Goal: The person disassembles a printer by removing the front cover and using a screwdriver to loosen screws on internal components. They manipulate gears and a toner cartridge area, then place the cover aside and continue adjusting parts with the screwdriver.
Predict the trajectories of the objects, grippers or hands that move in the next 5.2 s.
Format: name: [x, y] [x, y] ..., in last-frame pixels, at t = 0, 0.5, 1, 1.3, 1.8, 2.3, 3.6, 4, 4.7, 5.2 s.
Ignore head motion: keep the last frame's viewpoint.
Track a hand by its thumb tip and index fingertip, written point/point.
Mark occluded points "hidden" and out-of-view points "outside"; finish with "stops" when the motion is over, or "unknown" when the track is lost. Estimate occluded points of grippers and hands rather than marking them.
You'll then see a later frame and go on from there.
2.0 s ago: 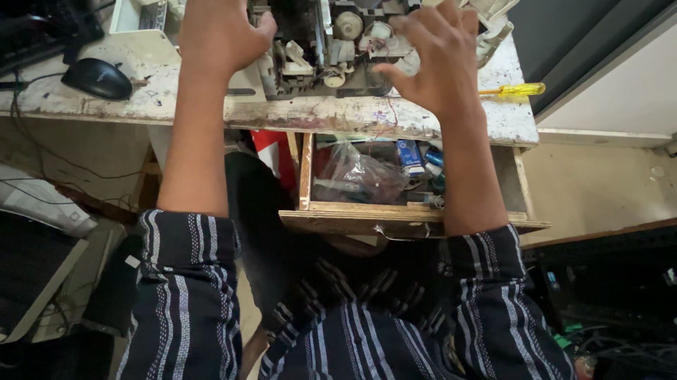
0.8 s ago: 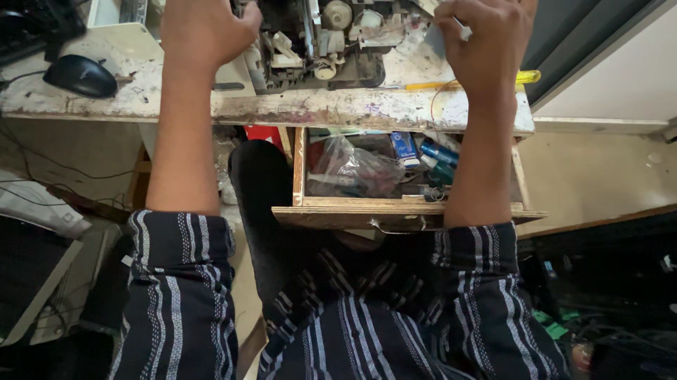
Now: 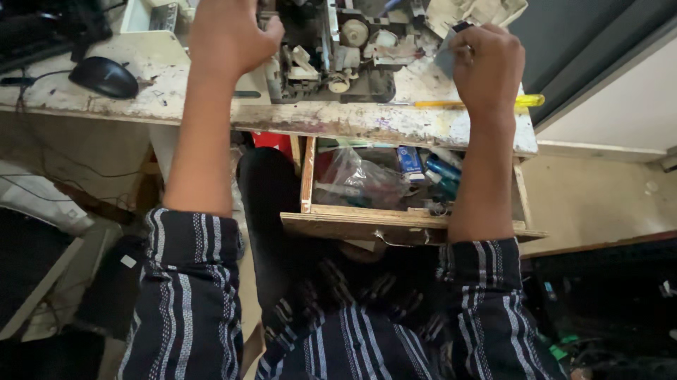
opened white inkjet printer: [305, 37] [305, 29] [303, 15] outside [293, 24] [292, 23] [290, 65] [293, 54] [285, 19] [295, 30]
long yellow screwdriver: [457, 104] [457, 104] [457, 104] [457, 104] [457, 104] [457, 104] [457, 104] [457, 104] [483, 111] [550, 105]
thin wire with white connector: [475, 77] [482, 92] stops
left hand: [274, 18]/[257, 3] [267, 21]/outside [292, 35]/outside [335, 48]/[292, 10] [219, 30]/outside [145, 42]/[248, 48] [296, 96]/[325, 57] [301, 105]/[306, 67] [356, 124]/[344, 19] [409, 107]/[373, 25]
right hand: [466, 54]/[455, 45] [409, 63]/[430, 56] [404, 49]/[423, 51] [409, 35]/[424, 49] [328, 112]/[361, 111] [287, 136]/[336, 126] [388, 96]/[395, 88] unknown

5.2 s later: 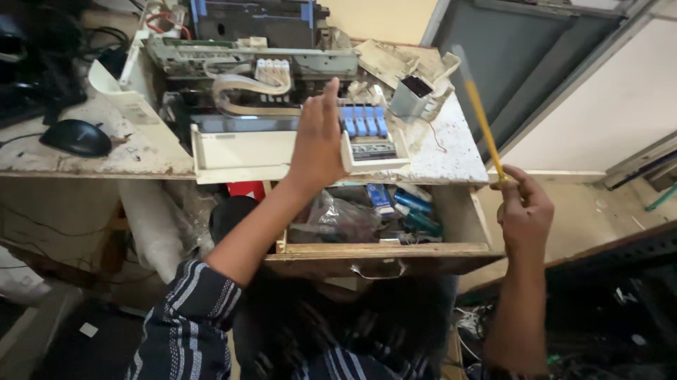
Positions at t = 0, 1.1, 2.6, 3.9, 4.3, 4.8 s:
opened white inkjet printer: [259, 87] [245, 86] stops
long yellow screwdriver: [488, 137] [396, 130] stops
left hand: [369, 147]/[329, 80] [354, 149]/[328, 87] stops
right hand: [504, 183]/[502, 168] [431, 170]/[430, 151] [420, 165]/[420, 143] [418, 166]/[429, 142] [425, 155]/[433, 139] [428, 154]/[435, 145]

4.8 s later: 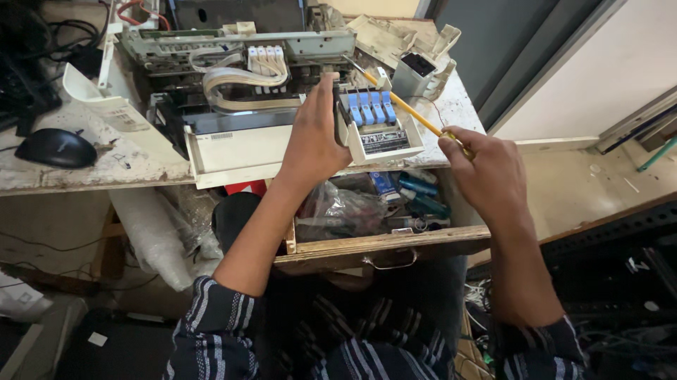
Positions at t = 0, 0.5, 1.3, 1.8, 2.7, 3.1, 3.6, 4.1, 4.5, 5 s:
opened white inkjet printer: [249, 79] [248, 81] [248, 79] [252, 77] [253, 76] [257, 78] [269, 81] [279, 95] stops
long yellow screwdriver: [425, 121] [424, 125] [419, 137] [423, 141] [424, 143] [425, 142] [436, 149] [430, 155] [442, 150] [440, 155]
left hand: [364, 138]/[330, 72] [362, 138]/[331, 73] [361, 141]/[329, 72] [363, 138]/[331, 71] [359, 138]/[330, 71] [355, 145]/[331, 70] [380, 140]/[351, 70] [339, 134]/[309, 63] [345, 207]/[349, 189] [349, 226]/[342, 212]
right hand: [444, 139]/[449, 127] [446, 139]/[445, 139] [439, 147]/[433, 154] [433, 162]/[443, 149] [431, 168]/[447, 152] [433, 167]/[447, 152] [443, 167]/[453, 151] [442, 175]/[447, 161] [461, 175]/[459, 163] [457, 177]/[461, 162]

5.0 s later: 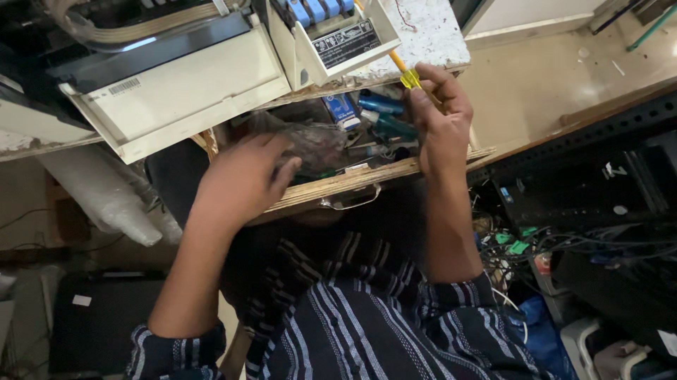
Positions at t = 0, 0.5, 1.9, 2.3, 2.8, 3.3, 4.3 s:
opened white inkjet printer: [169, 42] [169, 42] [169, 42] [169, 42] [169, 42] [169, 42] outside
long yellow screwdriver: [397, 61] [448, 72] [478, 97] [456, 88] [449, 63] [427, 57] [399, 8]
clear plastic bag: [309, 146] [309, 146] [312, 136] [327, 160] [308, 179] stops
wooden drawer with metal handle: [347, 183] [354, 201] [365, 215] stops
left hand: [294, 165]/[285, 149] [288, 200]/[290, 187] [289, 215]/[306, 198] [302, 194]/[308, 189] [307, 133]/[310, 126] [176, 105]/[167, 93] [59, 73]/outside
right hand: [417, 89]/[422, 68] [454, 110]/[461, 92] [480, 145]/[478, 131] [474, 131]/[472, 122] [480, 116]/[480, 101] [467, 112]/[470, 94] [421, 31]/[435, 8]

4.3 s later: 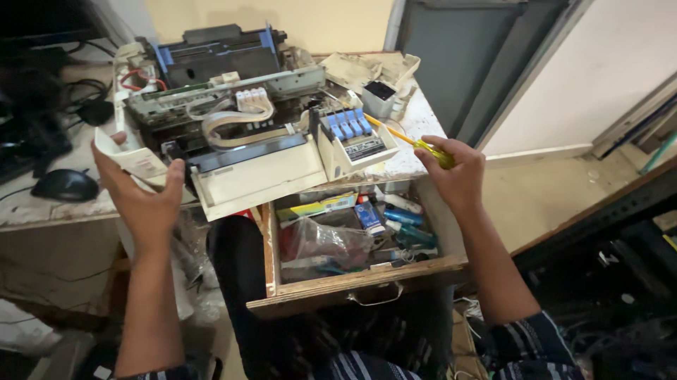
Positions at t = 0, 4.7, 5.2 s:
opened white inkjet printer: [233, 121] hidden [239, 108]
right hand: [419, 150]/[427, 137] [417, 184]/[428, 157] [421, 178]/[430, 151]

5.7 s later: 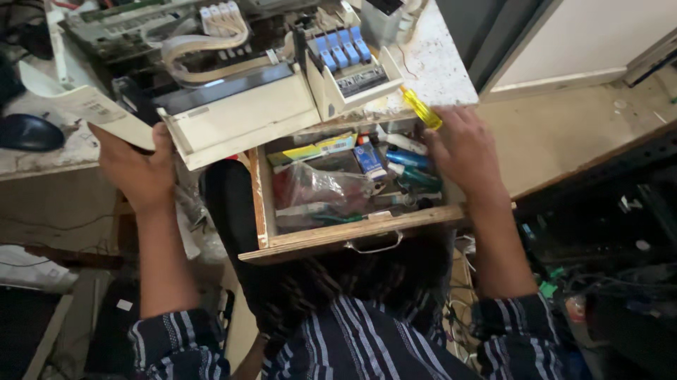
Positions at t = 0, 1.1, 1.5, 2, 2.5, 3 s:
opened white inkjet printer: [206, 58] [205, 43] [201, 23] [213, 40] stops
long yellow screwdriver: [405, 92] [412, 80] [409, 74] [409, 64] [405, 58] [403, 56]
left hand: [162, 132]/[93, 114] [163, 123]/[74, 111] [248, 88]/[220, 51] [271, 6]/outside [243, 10]/outside [245, 9]/outside
right hand: [430, 132]/[435, 109] [431, 97]/[436, 93] [426, 91]/[435, 83] [433, 81]/[439, 76] [433, 72]/[433, 76] [433, 71]/[437, 73]

